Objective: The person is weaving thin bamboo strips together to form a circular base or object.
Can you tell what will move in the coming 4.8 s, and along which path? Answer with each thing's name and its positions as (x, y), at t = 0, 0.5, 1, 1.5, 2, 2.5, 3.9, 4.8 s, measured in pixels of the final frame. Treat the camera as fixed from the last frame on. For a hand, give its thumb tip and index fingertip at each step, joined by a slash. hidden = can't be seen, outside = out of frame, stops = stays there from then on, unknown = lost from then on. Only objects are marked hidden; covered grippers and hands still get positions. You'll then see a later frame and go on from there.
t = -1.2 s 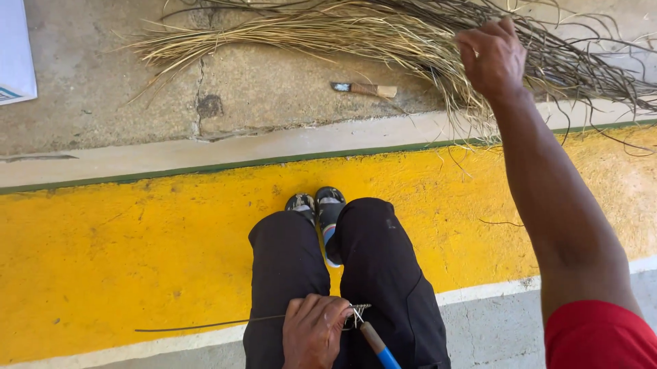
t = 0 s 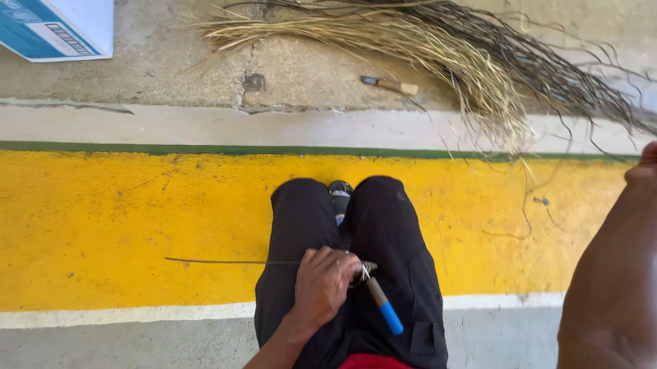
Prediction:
small woven bamboo piece with dark trailing strip: (358, 270) (370, 268) (362, 261) (356, 253) (357, 251) (356, 251) (365, 256) (365, 257)
awl with blue and wood handle: (383, 303) (392, 309) (384, 297) (381, 288) (380, 286) (382, 284) (390, 286) (390, 286)
thin pale bamboo strip: hidden (503, 181) (403, 207) (327, 228) (387, 233) hidden (389, 144) (342, 206)
left hand: (360, 265)/(356, 262) (374, 261)/(367, 257) (361, 256)/(358, 253) (354, 237)/(351, 247) (350, 232)/(351, 239) (355, 246)/(356, 239) (363, 244)/(362, 241) (365, 246)/(363, 244)
right hand: (647, 125)/(639, 120) (525, 180)/(522, 171) (648, 162)/(639, 162) (384, 241)/(384, 241) unknown

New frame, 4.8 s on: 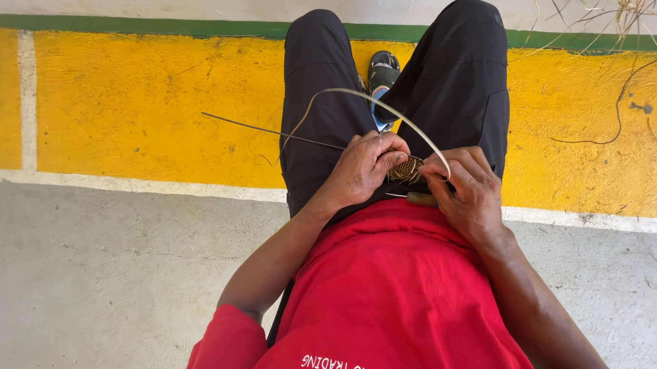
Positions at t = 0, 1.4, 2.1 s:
thin pale bamboo strip: (385, 106) (354, 173) (389, 230)
left hand: (407, 156)/(405, 155) (407, 173)/(402, 168) (404, 173)/(406, 166)
right hand: (426, 173)/(427, 170) (424, 175)/(423, 167) (452, 121)/(450, 116)

